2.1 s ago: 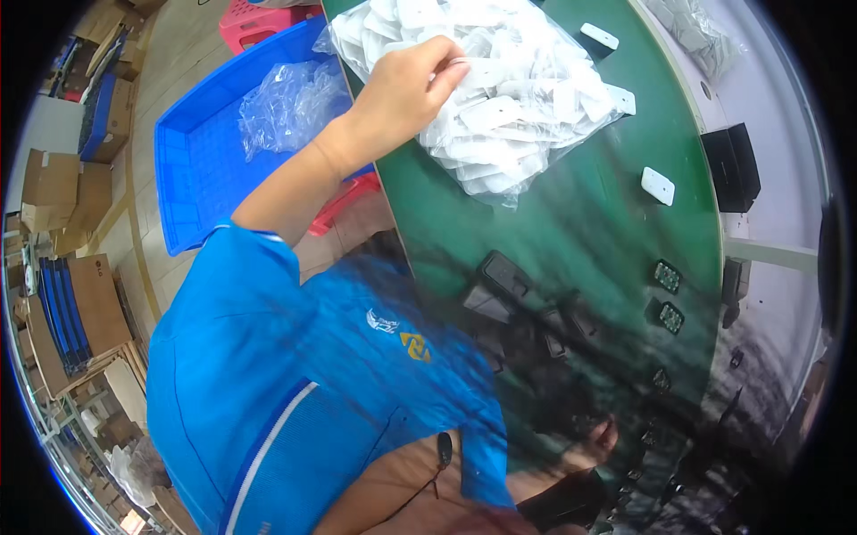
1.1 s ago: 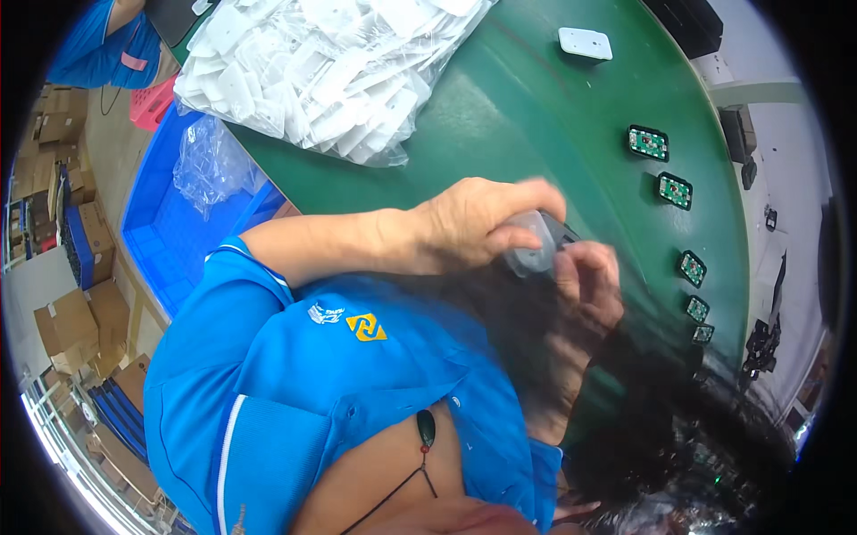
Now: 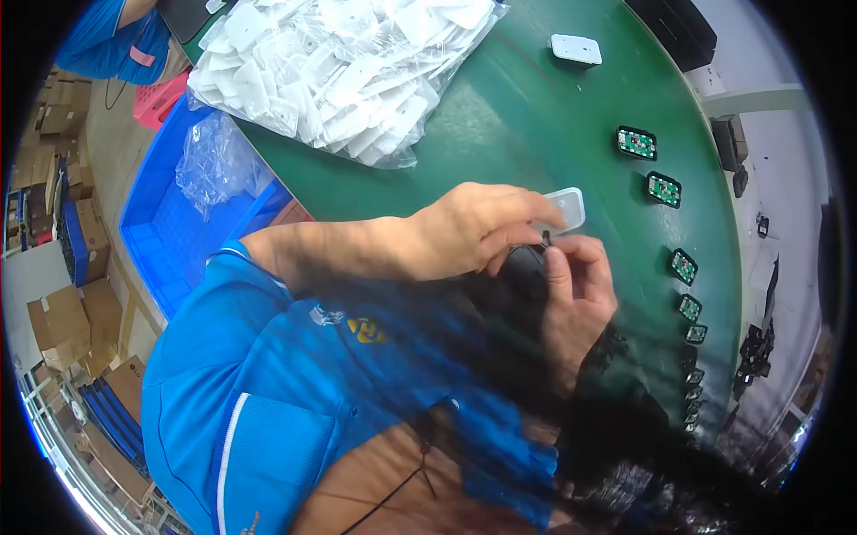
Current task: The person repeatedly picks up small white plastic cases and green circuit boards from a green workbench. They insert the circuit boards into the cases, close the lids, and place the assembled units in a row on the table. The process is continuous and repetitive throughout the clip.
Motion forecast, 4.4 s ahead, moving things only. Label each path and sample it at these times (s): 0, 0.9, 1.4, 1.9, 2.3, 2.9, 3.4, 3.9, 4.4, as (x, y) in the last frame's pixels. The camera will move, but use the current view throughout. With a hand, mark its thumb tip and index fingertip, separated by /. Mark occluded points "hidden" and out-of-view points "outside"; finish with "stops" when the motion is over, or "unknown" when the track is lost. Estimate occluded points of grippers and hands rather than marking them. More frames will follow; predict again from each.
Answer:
white plastic lid: (557, 211) (544, 220) (542, 234) (536, 162) (508, 148) (534, 149) (559, 128) (582, 108) (601, 92)
black case with circuit board: (636, 143) (636, 143) (636, 143) (636, 143) (620, 106) (595, 215) (530, 131) (527, 134) (600, 102)
small black plastic pin: (546, 238) hidden hidden (534, 156) (511, 139) hidden hidden hidden hidden
left hand: (529, 240)/(550, 224) (521, 236)/(524, 224) (520, 241)/(523, 232) (523, 133)/(526, 132) (515, 124)/(521, 115) (503, 147)/(543, 139) (476, 137)/(534, 116) (496, 146)/(530, 123) (589, 83)/(579, 83)
right hand: (547, 248)/(554, 246) (538, 241)/(552, 239) (534, 248)/(559, 240) (586, 175)/(608, 162) (616, 122)/(625, 93) (596, 235)/(613, 207) (548, 152)/(551, 119) (542, 153)/(542, 122) (671, 133)/(666, 123)

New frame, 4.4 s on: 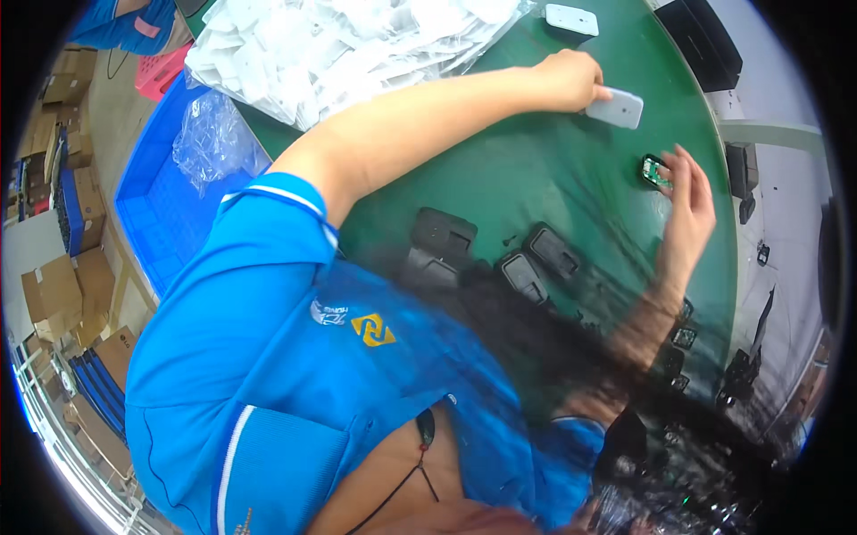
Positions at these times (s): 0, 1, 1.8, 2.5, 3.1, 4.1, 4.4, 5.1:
white plastic lid: (615, 107) (606, 81) stops
white plastic lid: hidden hidden hidden (572, 301) (561, 260) (545, 281) (577, 273) (586, 268)
black case with circuit board: (612, 118) (602, 94) stops
small black plastic pin: hidden hidden hidden (602, 307) (577, 274) (566, 289) (590, 297) (573, 271)
left hand: (603, 96)/(593, 94) (368, 72)/(369, 52) (349, 57)/(347, 35) (569, 304)/(592, 293) (557, 270)/(568, 263) (527, 255)/(568, 244) (562, 253)/(568, 244) (565, 272)/(567, 268)
right hand: (682, 162)/(678, 150) (607, 367)/(610, 368) (599, 361)/(603, 363) (600, 314)/(600, 311) (576, 276)/(590, 268) (568, 297)/(578, 300) (590, 307)/(594, 310) (570, 281)/(568, 288)

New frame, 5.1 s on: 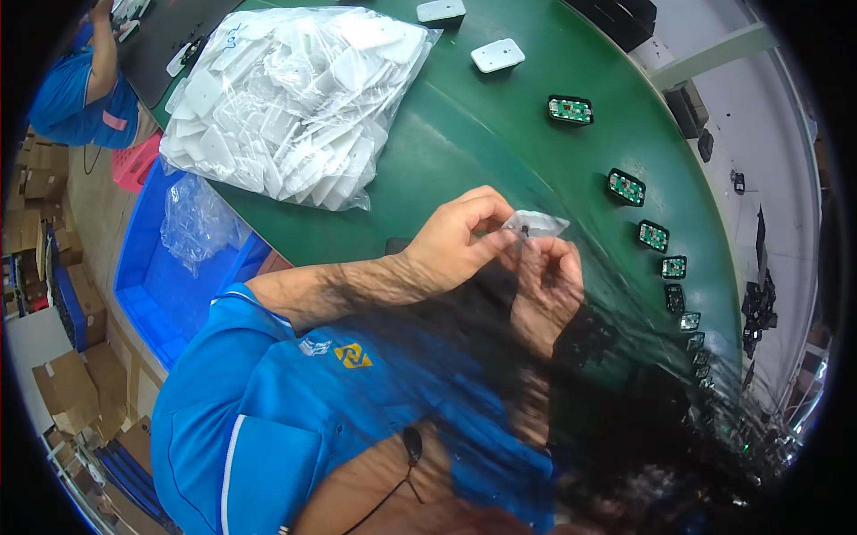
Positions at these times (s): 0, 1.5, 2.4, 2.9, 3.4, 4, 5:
white plastic lid: (536, 223) (483, 167) (493, 173) hidden hidden (549, 108) (539, 85)
black case with circuit board: (570, 110) (561, 107) (557, 208) (486, 163) (496, 162) (547, 121) (538, 100)
left hand: (513, 233)/(516, 229) (476, 139)/(486, 134) (474, 174)/(501, 157) (438, 170)/(482, 146) (456, 173)/(481, 141) (539, 98)/(527, 106) (303, 145)/(305, 136)
right hand: (526, 241)/(528, 250) (562, 121)/(567, 98) (560, 225)/(574, 194) (496, 179)/(501, 143) (495, 171)/(499, 141) (659, 213)/(663, 201) (605, 295)/(605, 300)

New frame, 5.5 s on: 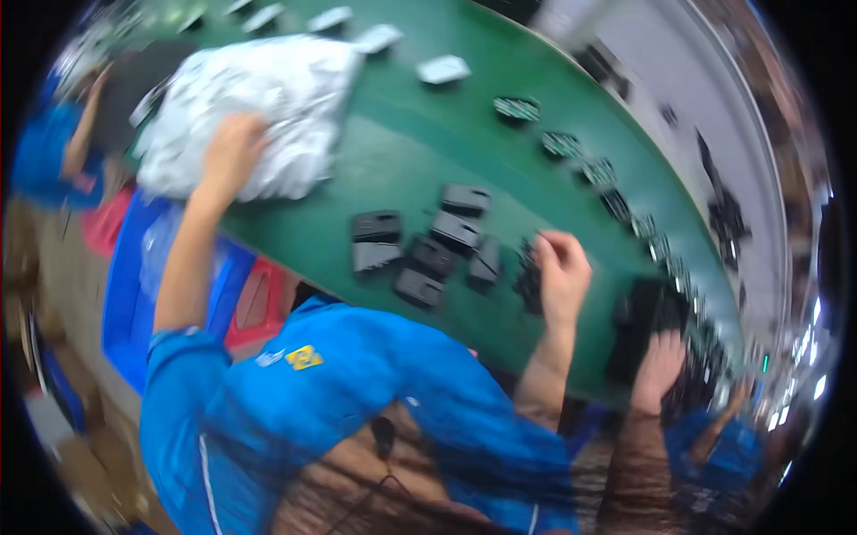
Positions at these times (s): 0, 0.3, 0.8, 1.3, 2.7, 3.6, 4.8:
white plastic lid: hidden hidden (283, 135) (404, 148) (452, 153) (482, 187) (481, 189)
small black plastic pin: hidden hidden hidden hidden (477, 167) (510, 152) hidden
left hand: (261, 139)/(259, 129) (252, 127)/(253, 119) (261, 113)/(270, 113) (385, 132)/(398, 110) (441, 149)/(441, 140) (463, 186)/(477, 192) (466, 196)/(469, 194)
right hand: (541, 240)/(541, 237) (545, 238)/(543, 242) (607, 247)/(607, 249) (674, 337)/(673, 339) (479, 179)/(483, 172) (507, 165)/(517, 163) (479, 201)/(496, 191)

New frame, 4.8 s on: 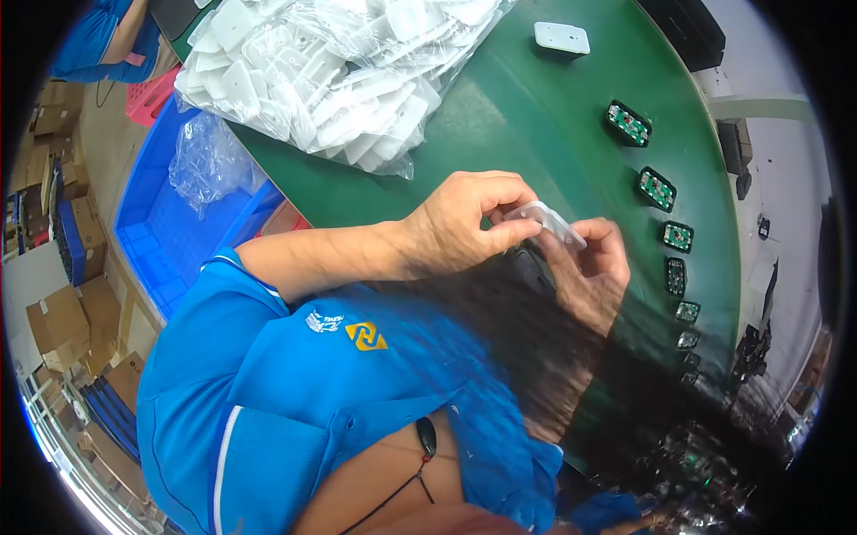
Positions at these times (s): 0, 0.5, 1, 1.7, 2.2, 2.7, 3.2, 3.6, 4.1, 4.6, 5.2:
white plastic lid: (549, 225) (526, 145) (522, 143) (511, 143) (544, 118) (570, 99) (589, 86) (599, 82) (580, 69) stops
white plastic lid: hidden hidden hidden hidden hidden hidden hidden hidden hidden (405, 143) (548, 256)
black case with circuit board: (628, 123) (628, 123) (617, 171) (559, 162) (505, 145) (532, 139) (548, 119) (561, 103) (577, 83) stops
left hand: (528, 227)/(533, 223) (516, 117)/(522, 117) (516, 164)/(521, 121) (491, 130)/(533, 100) (464, 150)/(509, 131) (496, 149)/(520, 116) (574, 73)/(562, 87) (594, 88)/(582, 58) (331, 85)/(328, 78) (397, 128)/(424, 102) (558, 248)/(566, 237)
right hand: (540, 235)/(564, 231) (607, 142)/(634, 132) (613, 175)/(629, 161) (571, 190)/(582, 153) (530, 172)/(523, 133) (538, 149)/(537, 116) (662, 272)/(668, 260) (591, 314)/(595, 312) (613, 304)/(616, 301) (610, 291)/(618, 281) (574, 260)/(587, 252)

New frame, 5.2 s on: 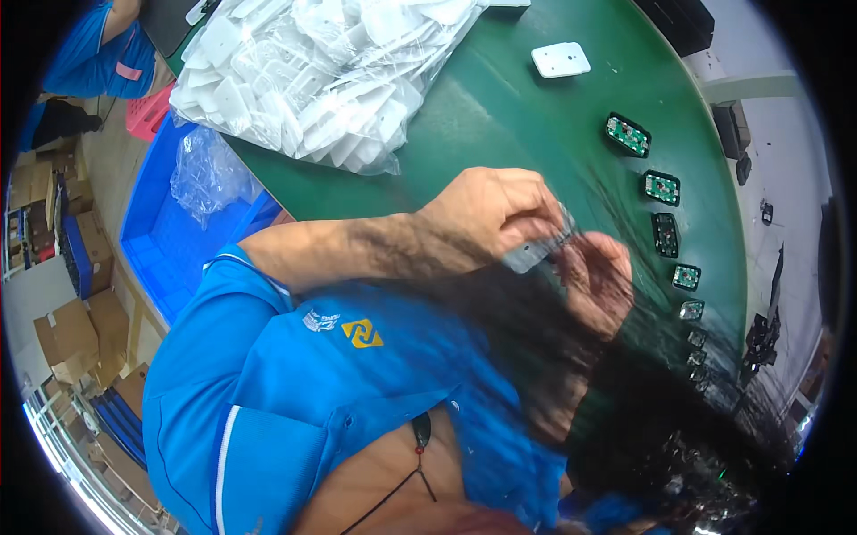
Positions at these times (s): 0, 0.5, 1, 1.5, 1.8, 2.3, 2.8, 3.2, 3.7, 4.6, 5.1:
white plastic lid: (538, 245) (546, 240) (563, 231) (571, 243) (558, 247) (559, 243) (526, 169) stops
black case with circuit board: (627, 134) (627, 134) (627, 134) (627, 134) (627, 134) (627, 134) (624, 121) (602, 182) (587, 284) (588, 290) (600, 280)
small black plastic pin: (572, 234) (561, 238) (551, 242) (553, 243) (554, 243) (556, 244) (530, 158) (530, 161) stops
left hand: (548, 236)/(554, 224) (558, 233)/(568, 189) (535, 235)/(534, 236) (542, 252)/(546, 242) (537, 256)/(532, 248) (523, 225)/(546, 207) (528, 141)/(539, 137) (579, 208)/(592, 168) (555, 273)/(578, 235) (554, 288)/(579, 257) (584, 247)/(577, 239)
right hand: (565, 248)/(579, 239) (566, 238)/(575, 231) (554, 260)/(567, 253) (547, 253)/(561, 257) (544, 260)/(586, 232) (556, 253)/(577, 259) (622, 136)/(631, 110) (574, 211)/(609, 187) (586, 269)/(605, 271) (580, 295)/(593, 290) (623, 314)/(614, 233)

